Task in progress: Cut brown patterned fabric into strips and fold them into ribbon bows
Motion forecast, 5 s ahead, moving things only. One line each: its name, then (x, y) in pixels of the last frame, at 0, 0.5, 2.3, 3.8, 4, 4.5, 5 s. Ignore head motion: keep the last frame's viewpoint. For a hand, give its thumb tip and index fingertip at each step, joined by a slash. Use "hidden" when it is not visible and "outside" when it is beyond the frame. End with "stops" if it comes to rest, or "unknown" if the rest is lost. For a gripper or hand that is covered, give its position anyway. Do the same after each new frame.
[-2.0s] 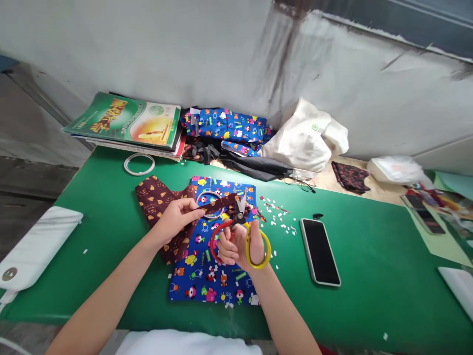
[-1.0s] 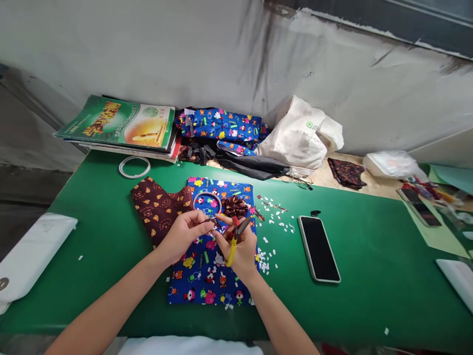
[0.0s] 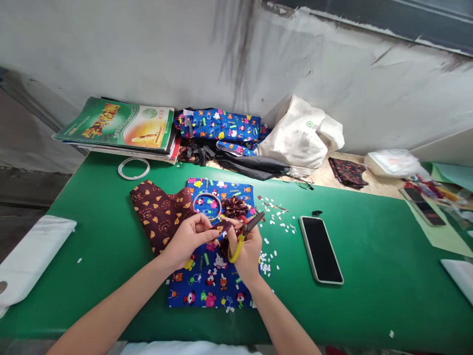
red and yellow handled scissors: (243, 234) (251, 229) hidden (221, 241) (224, 240) (224, 240) (244, 225)
small brown patterned fabric strip: (222, 235) (225, 229) (200, 203) (204, 211) (206, 213) (206, 211) (210, 215)
left hand: (221, 231)/(209, 230) (222, 236)/(218, 236) (201, 209)/(197, 211) (202, 215)/(200, 217) (203, 218)/(199, 219) (202, 216)/(200, 217) (209, 220)/(206, 220)

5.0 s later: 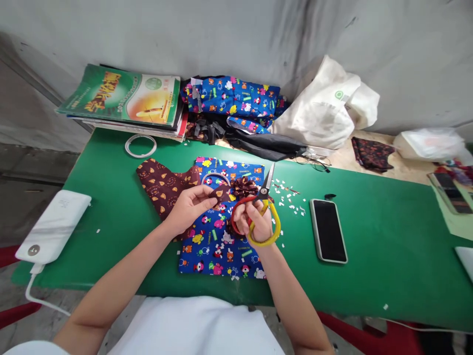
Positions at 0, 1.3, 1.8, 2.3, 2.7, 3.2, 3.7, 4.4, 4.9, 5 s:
red and yellow handled scissors: (260, 204) hidden (283, 203) (282, 205) (282, 205) (282, 205) (282, 205) (278, 204) (295, 197) (299, 197)
small brown patterned fabric strip: (220, 194) (225, 200) (228, 200) (234, 202) (234, 211) (270, 214) stops
left hand: (219, 199)/(216, 199) (224, 204)/(220, 207) (224, 204)/(220, 206) (227, 211)/(227, 210) (228, 216)/(232, 214) (213, 201)/(216, 198) (217, 198)/(219, 198) (217, 200)/(221, 185) (218, 203)/(219, 191) (219, 203)/(220, 191)

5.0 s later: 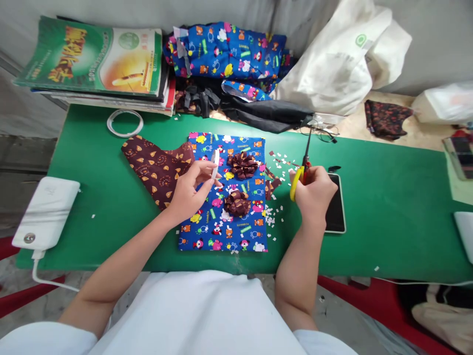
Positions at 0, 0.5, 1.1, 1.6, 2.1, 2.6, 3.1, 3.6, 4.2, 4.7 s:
red and yellow handled scissors: (304, 168) (247, 188) (246, 187) (247, 188) (246, 188) (289, 171) (282, 174) stops
thin white tape roll: (216, 165) (218, 166) (222, 169) (223, 170) (223, 169) (207, 161) (208, 166) stops
left hand: (215, 181)/(216, 168) (216, 181)/(218, 173) (217, 184)/(223, 176) (217, 185)/(225, 173) (217, 184)/(225, 179) (207, 181)/(221, 178) (219, 189)/(225, 186) stops
right hand: (290, 173)/(299, 176) (243, 192)/(257, 182) (244, 187)/(258, 186) (246, 188)/(261, 194) (248, 189)/(260, 194) (283, 174)/(296, 177) (278, 178)/(277, 175) (279, 177)/(276, 178) (272, 182)/(271, 181) (274, 181)/(272, 183)

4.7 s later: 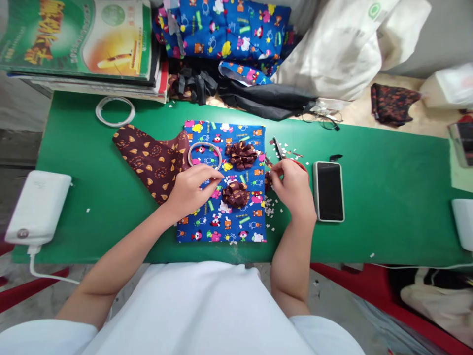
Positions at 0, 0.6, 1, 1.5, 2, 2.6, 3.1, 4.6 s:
small brown patterned fabric strip: (268, 179) (269, 178) (236, 175) (225, 186) stops
right hand: (274, 171)/(272, 174) (275, 170)/(275, 172) (244, 184)/(244, 186) (227, 197)/(226, 199) (232, 185)/(231, 190) (230, 185)/(223, 185) (229, 186)/(222, 185) (228, 187)/(231, 198)

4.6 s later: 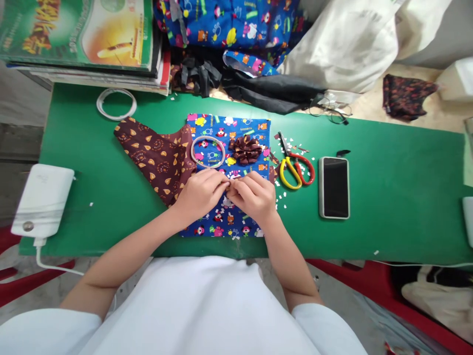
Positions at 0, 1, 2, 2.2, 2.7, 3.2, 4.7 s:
left hand: (226, 182)/(227, 185) (226, 187)/(225, 193) (227, 188)/(221, 196) (227, 187)/(221, 197) (229, 183)/(225, 192) (226, 187)/(221, 194) (228, 183)/(224, 192)

